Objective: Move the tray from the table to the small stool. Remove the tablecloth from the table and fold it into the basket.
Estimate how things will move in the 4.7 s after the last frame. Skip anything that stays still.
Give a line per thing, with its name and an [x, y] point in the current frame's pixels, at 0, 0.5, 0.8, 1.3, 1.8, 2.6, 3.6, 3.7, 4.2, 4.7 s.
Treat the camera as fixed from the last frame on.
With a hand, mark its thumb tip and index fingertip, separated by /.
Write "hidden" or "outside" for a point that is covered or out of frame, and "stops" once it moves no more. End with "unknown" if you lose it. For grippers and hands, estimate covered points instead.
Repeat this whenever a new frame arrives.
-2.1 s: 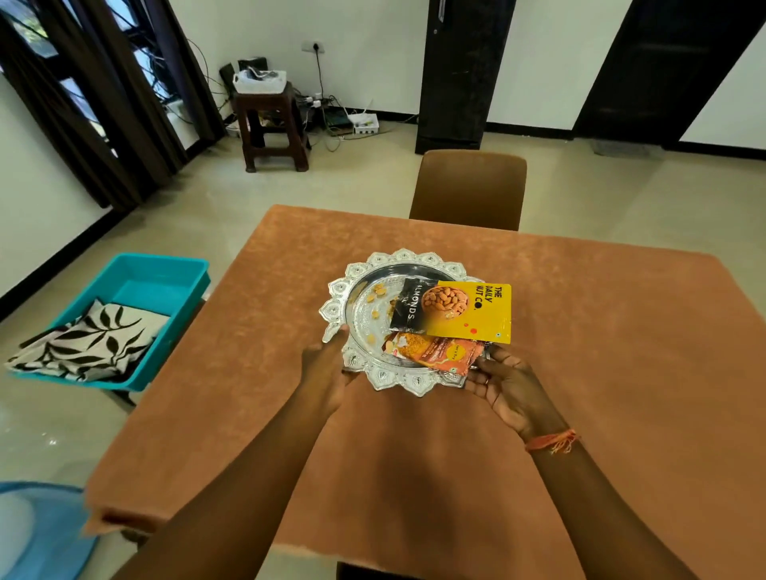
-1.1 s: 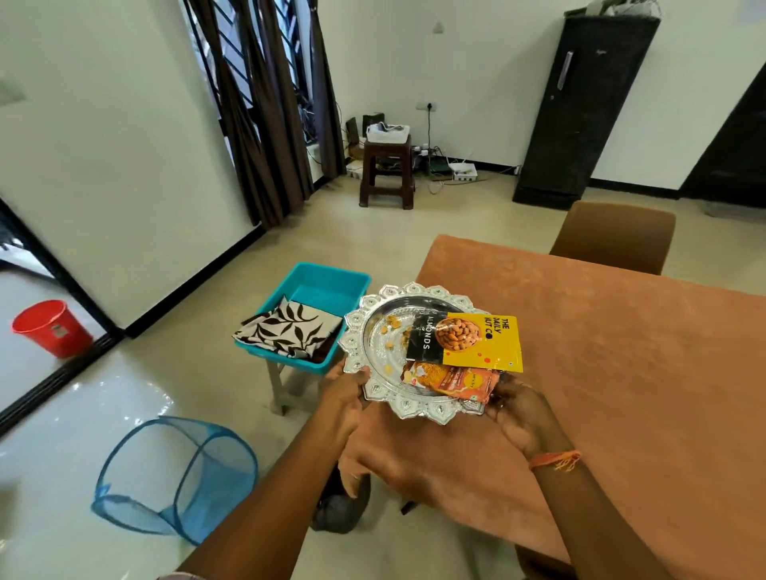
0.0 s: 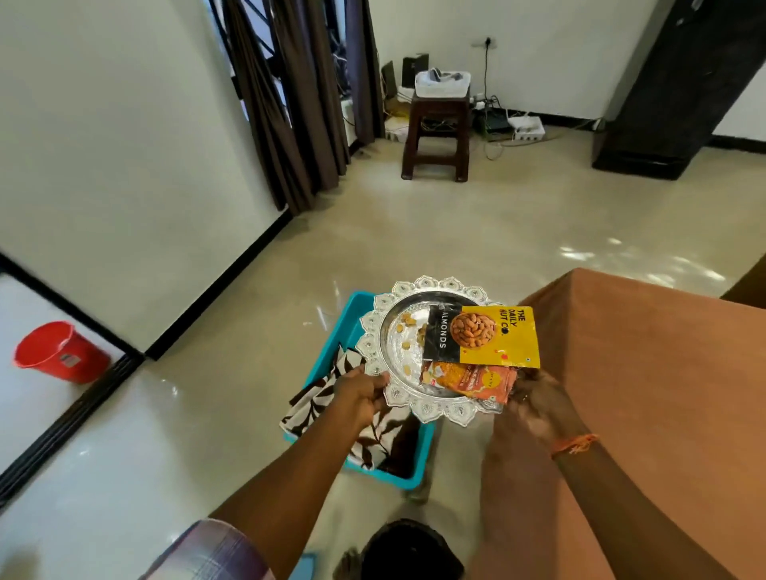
silver pedestal tray with snack packets: [436, 348] [390, 319] stops
orange-brown tablecloth: [646, 431] [646, 431] [646, 431] [646, 431] [646, 431] [646, 431] outside outside outside outside
left hand: [388, 383]/[373, 368] [352, 335]/[349, 327] [352, 339]/[350, 332] [354, 336]/[350, 333] [369, 349]/[341, 360] outside outside outside outside outside/[643, 494]
right hand: [505, 389]/[502, 366] [434, 351]/[431, 335] [433, 353]/[430, 340] [429, 346]/[429, 334] [465, 375]/[467, 373] outside outside outside outside outside

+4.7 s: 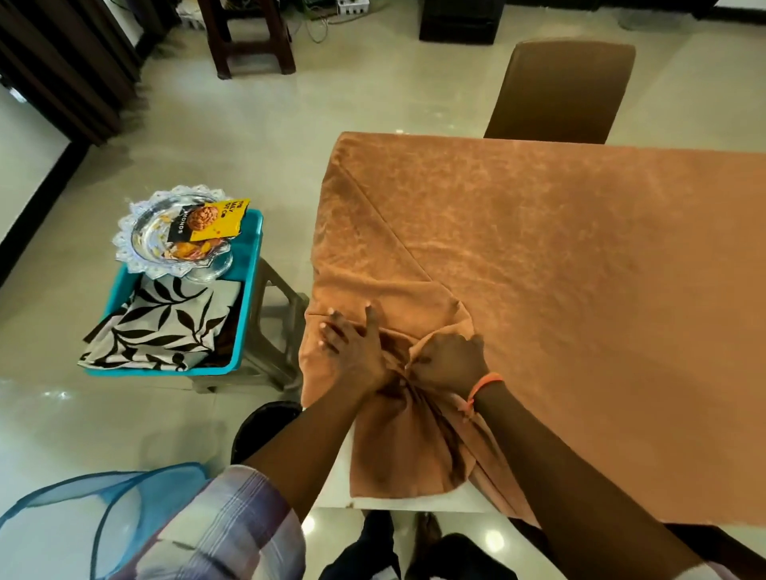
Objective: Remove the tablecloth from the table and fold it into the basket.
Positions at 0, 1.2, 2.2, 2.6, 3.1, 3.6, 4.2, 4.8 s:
orange-brown tablecloth: [539, 323] [522, 301] [573, 332] [564, 327] [618, 335] [622, 342] [673, 339] [678, 338]
left hand: [412, 369]/[368, 302] [409, 350]/[400, 324] [411, 332]/[407, 326] [441, 355]/[418, 328] [460, 372]/[434, 361] [528, 410]/[535, 431] [567, 376]/[560, 380] [542, 457]/[542, 380]
right hand: [413, 362]/[428, 369] [436, 325]/[434, 325] [464, 417]/[449, 334] [475, 339]/[472, 318] [531, 418]/[536, 367] [499, 459]/[520, 395] [558, 410]/[562, 389] [546, 478]/[527, 423]

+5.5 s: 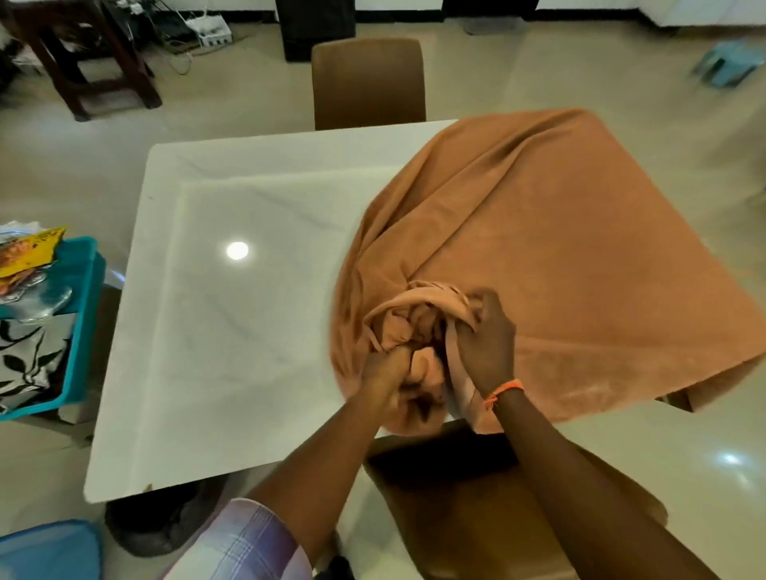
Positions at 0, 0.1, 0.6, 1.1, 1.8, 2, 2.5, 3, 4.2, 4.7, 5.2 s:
orange-brown tablecloth: [527, 275] [559, 269] [610, 272] [634, 266] [684, 244] [690, 238] [669, 243] [704, 235] [701, 221] [709, 222] [677, 223]
left hand: [414, 345]/[415, 351] [439, 336]/[457, 344] [499, 403]/[487, 318] [534, 321]/[489, 313] [608, 292]/[546, 272] [637, 337]/[611, 269] [612, 259]/[579, 275] [591, 266]/[617, 266] [620, 283]/[600, 283] [700, 225]/[619, 243] [688, 253]/[602, 243]
right hand: [459, 316]/[463, 300] [445, 323]/[431, 297] [473, 380]/[464, 331] [554, 380]/[562, 316] [600, 313]/[577, 291] [622, 308]/[610, 288] [664, 334]/[654, 298] [639, 274]/[624, 257] [714, 221]/[694, 220] [674, 272]/[660, 268] [699, 253]/[690, 253]

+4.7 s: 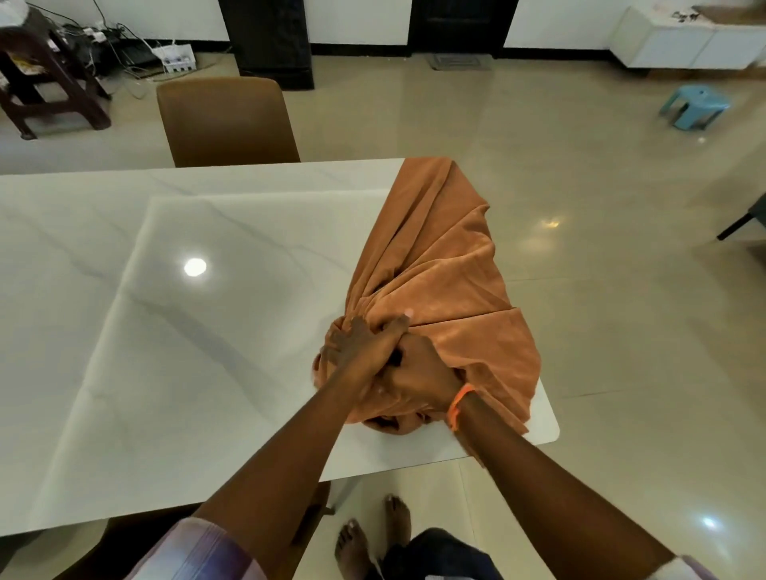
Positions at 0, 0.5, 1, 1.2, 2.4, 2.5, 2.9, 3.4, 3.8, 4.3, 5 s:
orange-brown tablecloth: [431, 305] [437, 297] [440, 255] [439, 252] [464, 280] [452, 289] [442, 310] [442, 302] [443, 305] [428, 317] [425, 325]
left hand: [405, 309]/[356, 318] [419, 337]/[354, 314] [361, 314]/[370, 312] [424, 272]/[370, 267] [428, 288]/[427, 266] [433, 301]/[423, 264] [456, 323]/[396, 290] [406, 324]/[391, 292] [435, 300]/[377, 287] [424, 302]/[369, 300] [434, 348]/[356, 347]
right hand: [372, 363]/[371, 354] [462, 332]/[461, 330] [392, 345]/[385, 320] [397, 338]/[386, 344] [427, 297]/[419, 295] [442, 265]/[441, 247] [460, 311]/[461, 319] [407, 353]/[398, 326] [445, 294]/[447, 301] [481, 269]/[482, 288] [456, 334]/[452, 318]

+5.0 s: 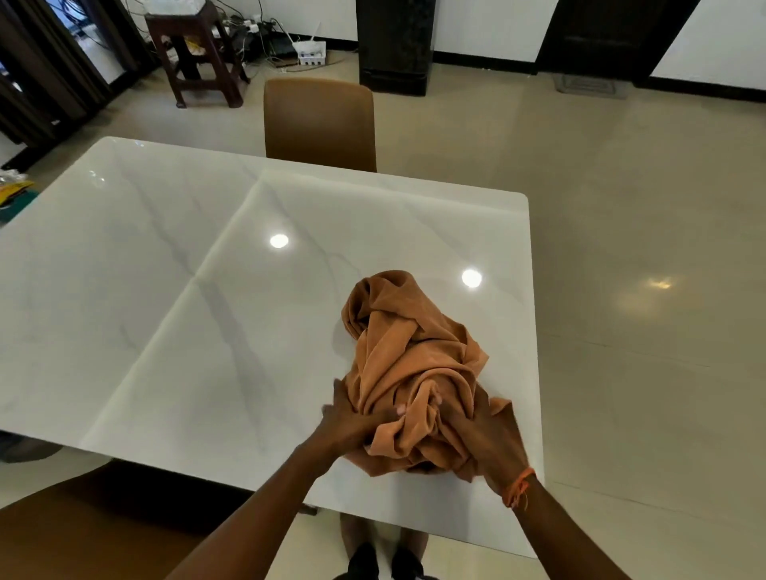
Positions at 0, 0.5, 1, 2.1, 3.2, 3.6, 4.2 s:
orange-brown tablecloth: [414, 377] [406, 372] [400, 361] [422, 385] outside outside outside
left hand: [406, 408]/[345, 373] [415, 440]/[377, 394] [357, 406]/[311, 383] [414, 369]/[394, 365] outside outside outside
right hand: [438, 399]/[450, 376] [434, 394]/[446, 376] [389, 382]/[434, 333] [437, 362]/[440, 352] unknown

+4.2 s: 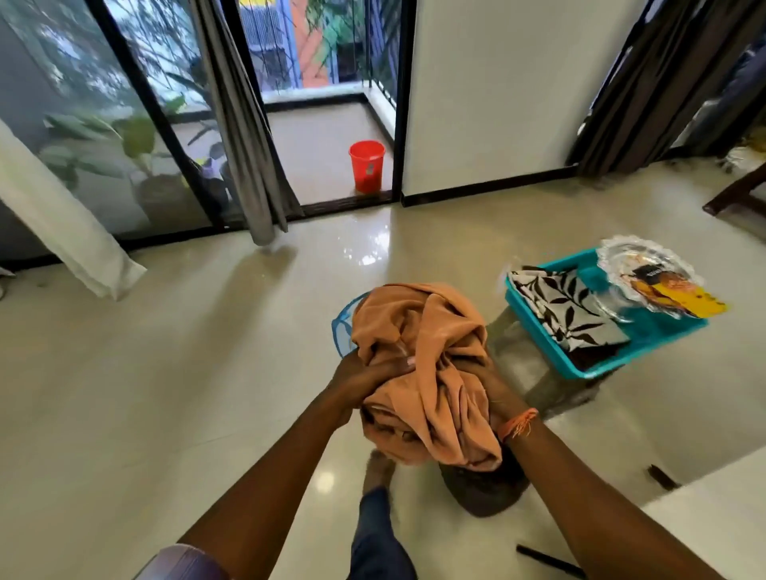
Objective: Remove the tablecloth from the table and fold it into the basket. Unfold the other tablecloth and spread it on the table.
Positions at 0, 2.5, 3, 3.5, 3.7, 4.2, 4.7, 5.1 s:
orange-brown tablecloth: [425, 373] hidden [396, 342] stops
white and brown leaf-print tablecloth: [567, 311] [567, 311] [560, 308] [560, 298] [546, 271] [533, 274] [553, 237] [595, 341]
right hand: [444, 364]/[446, 344] [464, 309]/[461, 311] [525, 325]/[544, 313] [566, 296]/[569, 297] [576, 265]/[577, 266] [556, 266]/[555, 263] [624, 228]/[627, 208] outside

